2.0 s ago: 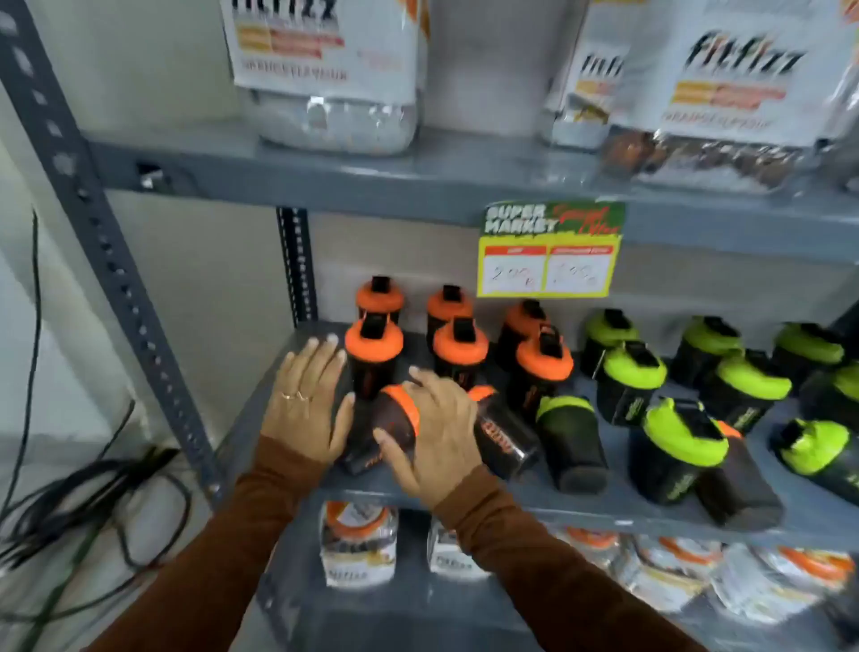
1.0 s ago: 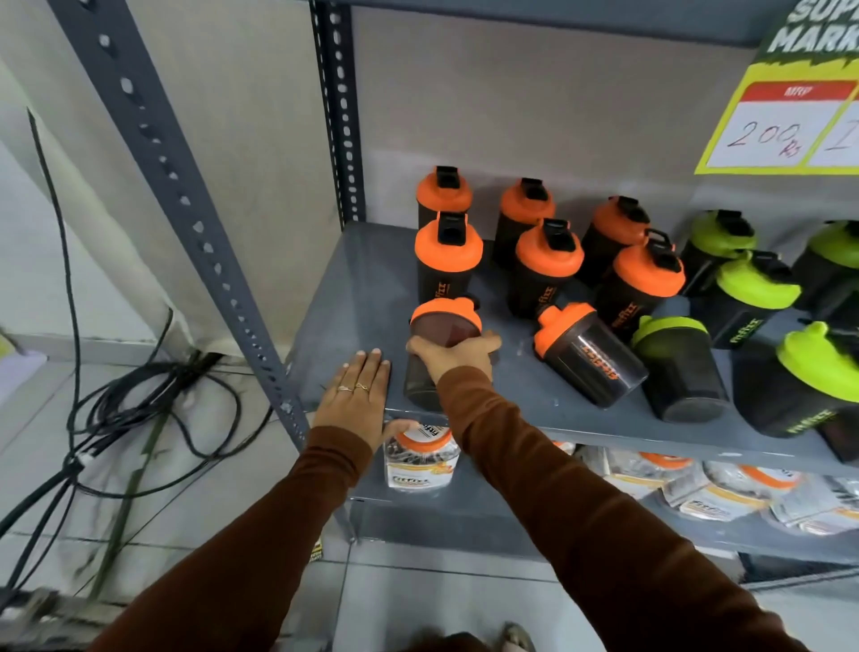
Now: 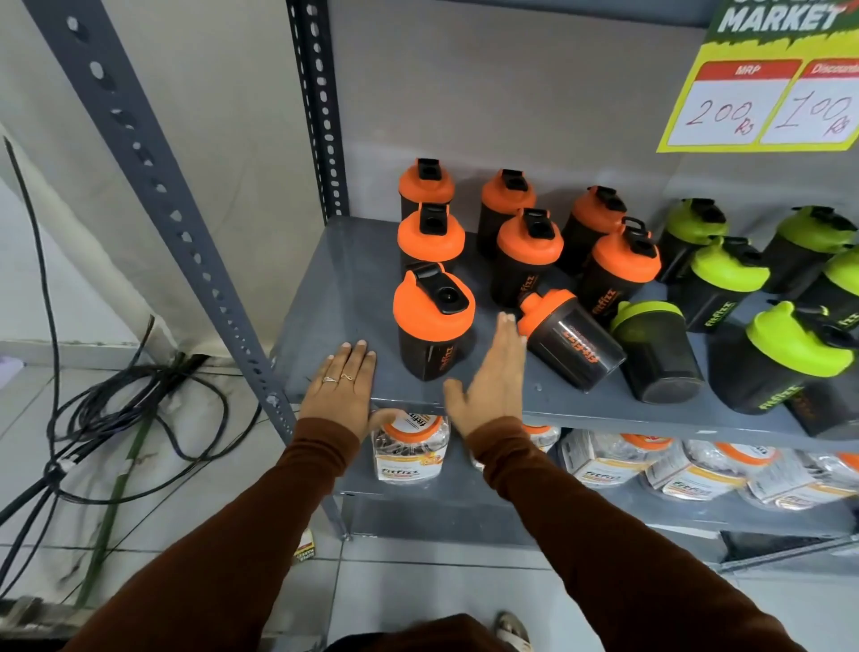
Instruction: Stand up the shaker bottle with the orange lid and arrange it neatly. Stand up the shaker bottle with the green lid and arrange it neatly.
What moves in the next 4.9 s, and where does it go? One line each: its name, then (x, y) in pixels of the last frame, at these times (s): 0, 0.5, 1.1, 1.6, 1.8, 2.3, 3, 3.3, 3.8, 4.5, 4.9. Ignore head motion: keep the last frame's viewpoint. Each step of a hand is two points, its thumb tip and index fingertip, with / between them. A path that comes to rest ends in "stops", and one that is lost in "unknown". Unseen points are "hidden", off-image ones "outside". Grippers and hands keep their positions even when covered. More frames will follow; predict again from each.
black shaker bottle with orange lid: (570, 339) (560, 332) (539, 324) (532, 329) stops
black shaker bottle with green lid: (656, 351) (656, 351) (656, 351) (656, 351) (652, 334) (648, 331) outside outside outside stops
black shaker bottle with orange lid: (825, 401) (825, 401) (825, 401) (825, 401) (825, 401) (825, 401) (825, 401) (825, 401) (839, 376) outside outside
left hand: (399, 406)/(368, 345) (400, 408)/(368, 345) (401, 407)/(367, 344) (481, 454)/(450, 422) (583, 461)/(565, 420) (613, 455)/(586, 409) (693, 429)/(596, 390) (622, 427)/(588, 392) (620, 425)/(589, 387) stops
right hand: (448, 384)/(500, 319) (551, 348)/(580, 307) (498, 338)/(576, 304) (539, 381)/(605, 321) (630, 353)/(690, 299) (635, 368)/(697, 322) outside outside (837, 410)/outside (852, 381)/outside outside

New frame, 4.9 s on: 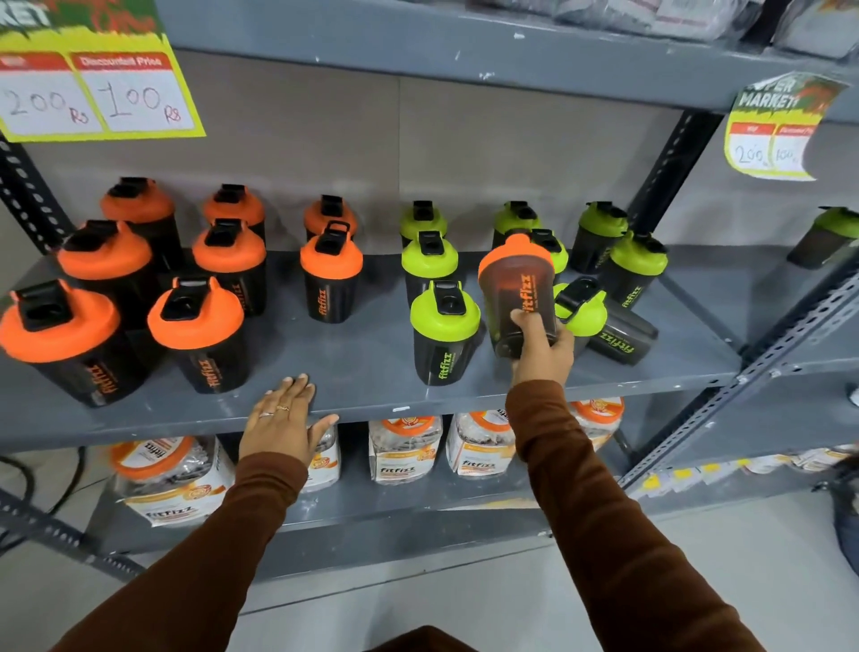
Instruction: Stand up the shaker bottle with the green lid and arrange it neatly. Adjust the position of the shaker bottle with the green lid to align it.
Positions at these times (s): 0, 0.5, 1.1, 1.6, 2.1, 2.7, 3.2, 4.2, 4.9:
black shaker bottle with orange lid: (517, 293) (446, 250) (343, 318) (345, 325) stops
black shaker bottle with green lid: (616, 329) (616, 329) (616, 329) (616, 329) (616, 329) (614, 314) (650, 316) stops
left hand: (331, 412)/(306, 381) (320, 411)/(307, 377) (318, 411)/(308, 378) (325, 422)/(320, 402) (525, 442)/(498, 391) (541, 386)/(493, 386) (568, 372)/(505, 346) (571, 356)/(511, 323) (578, 363)/(541, 336)
right hand: (512, 311)/(530, 308) (419, 276)/(427, 263) (317, 369)/(363, 331) (382, 401)/(385, 377) (596, 384)/(621, 355) (615, 345)/(652, 307) (624, 346)/(665, 319) (628, 356)/(663, 326) (632, 360)/(659, 334)

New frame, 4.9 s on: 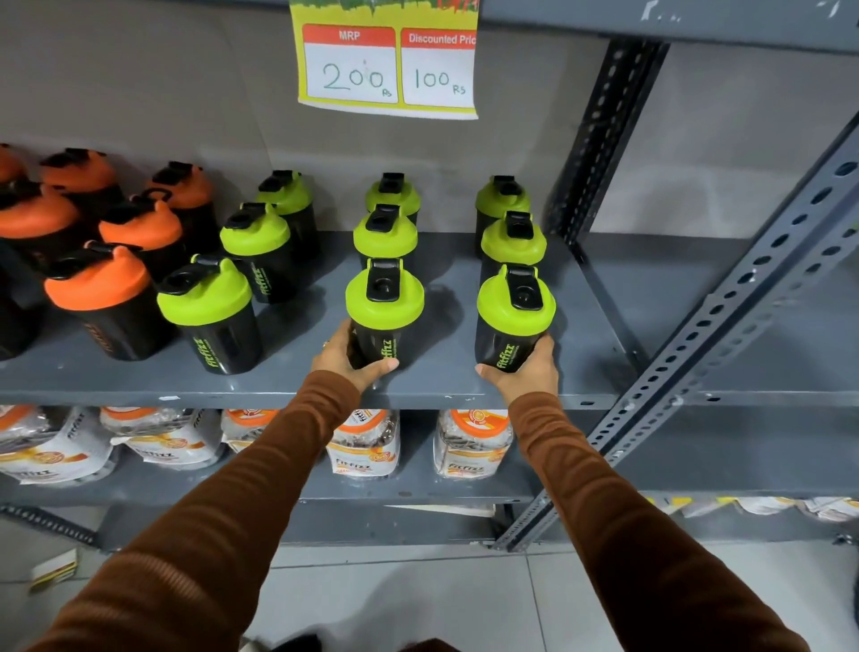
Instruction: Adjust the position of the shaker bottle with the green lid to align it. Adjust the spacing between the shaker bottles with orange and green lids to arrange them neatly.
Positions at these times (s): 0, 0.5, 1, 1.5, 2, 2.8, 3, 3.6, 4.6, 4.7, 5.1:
black shaker bottle with green lid: (384, 316) (385, 317) (386, 320) (385, 325) (385, 325) (385, 324) (385, 323) (404, 326) stops
black shaker bottle with orange lid: (110, 301) (110, 301) (110, 301) (110, 301) (110, 301) (110, 301) (110, 301) (110, 301) (127, 309) stops
black shaker bottle with green lid: (212, 315) (212, 315) (212, 315) (212, 315) (212, 315) (212, 315) (212, 315) (212, 315) (233, 314) stops
left hand: (399, 364)/(371, 329) (398, 364)/(373, 335) (399, 368)/(372, 339) (395, 374)/(372, 342) (394, 368)/(371, 340) (391, 363)/(373, 338) (378, 354)/(362, 325) (140, 342)/(123, 347) (152, 356)/(122, 320) (149, 357)/(119, 321) (141, 374)/(125, 326)
right hand: (478, 367)/(524, 338) (479, 369)/(520, 348) (484, 374)/(526, 349) (484, 377)/(525, 350) (487, 388)/(531, 338) (482, 374)/(534, 339) (479, 387)/(552, 358) (238, 374)/(264, 332) (199, 362)/(259, 327) (198, 362)/(260, 326) (208, 377)/(265, 328)

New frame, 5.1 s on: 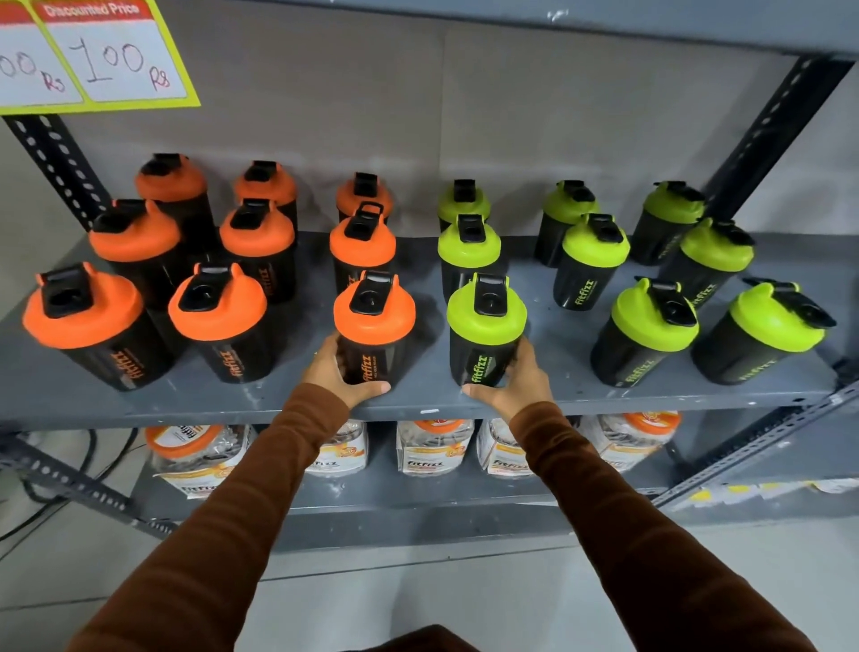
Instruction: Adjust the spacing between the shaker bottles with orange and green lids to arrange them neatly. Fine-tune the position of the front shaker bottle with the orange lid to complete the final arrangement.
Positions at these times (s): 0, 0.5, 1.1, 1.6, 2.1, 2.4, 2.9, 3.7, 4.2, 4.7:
black shaker bottle with orange lid: (99, 328) (99, 328) (99, 328) (99, 328) (99, 328) (99, 328) (99, 328) (116, 331) stops
left hand: (389, 389)/(354, 341) (386, 399)/(356, 353) (386, 394)/(357, 349) (386, 394)/(357, 349) (387, 391)/(357, 347) (384, 389)/(344, 334) (169, 396)/(155, 380) (148, 382)/(117, 351) (137, 397)/(120, 351) (133, 400)/(116, 353)
right hand: (460, 390)/(498, 339) (462, 393)/(494, 355) (460, 391)/(493, 355) (461, 391)/(492, 356) (463, 390)/(493, 353) (467, 387)/(513, 361) (254, 387)/(290, 334) (216, 377)/(275, 334) (215, 388)/(266, 346) (225, 395)/(269, 345)

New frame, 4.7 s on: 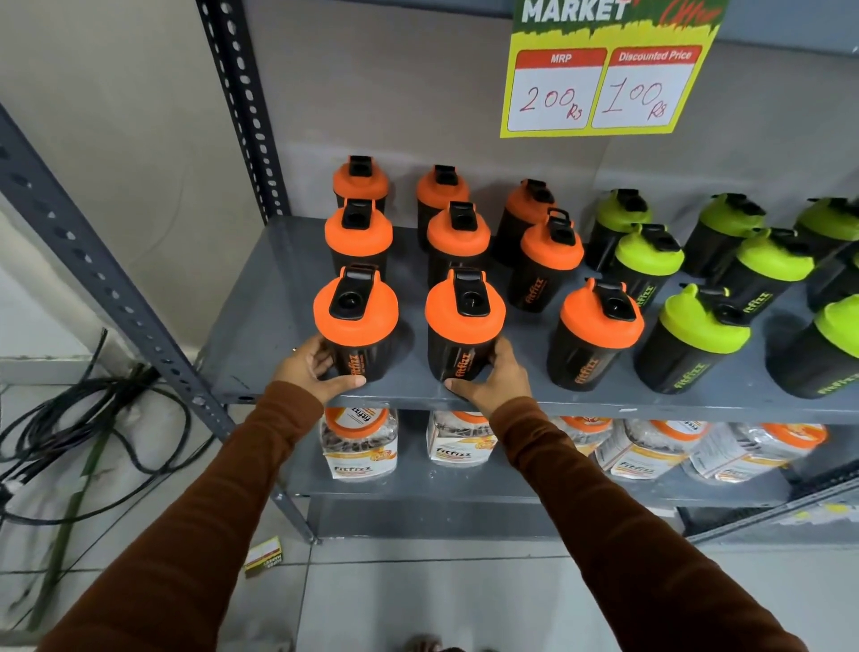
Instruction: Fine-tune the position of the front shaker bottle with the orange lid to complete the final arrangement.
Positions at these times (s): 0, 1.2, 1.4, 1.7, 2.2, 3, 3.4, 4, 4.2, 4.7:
black shaker bottle with orange lid: (593, 335) (593, 335) (593, 335) (593, 335) (593, 335) (586, 336) (581, 340) stops
left hand: (363, 383)/(339, 339) (360, 387)/(341, 342) (361, 387)/(339, 339) (367, 385)/(339, 322) (384, 406)/(362, 394) (467, 381)/(424, 331) (473, 384)/(429, 336) (475, 384)/(432, 340) (474, 386)/(433, 340) (479, 391)/(436, 335)
right hand: (446, 383)/(476, 340) (445, 383)/(478, 343) (444, 385)/(478, 342) (448, 390)/(480, 335) (535, 394)/(553, 391) (545, 372)/(595, 346) (541, 385)/(589, 350) (542, 386)/(579, 355) (543, 388)/(579, 357) (548, 395)/(591, 352)

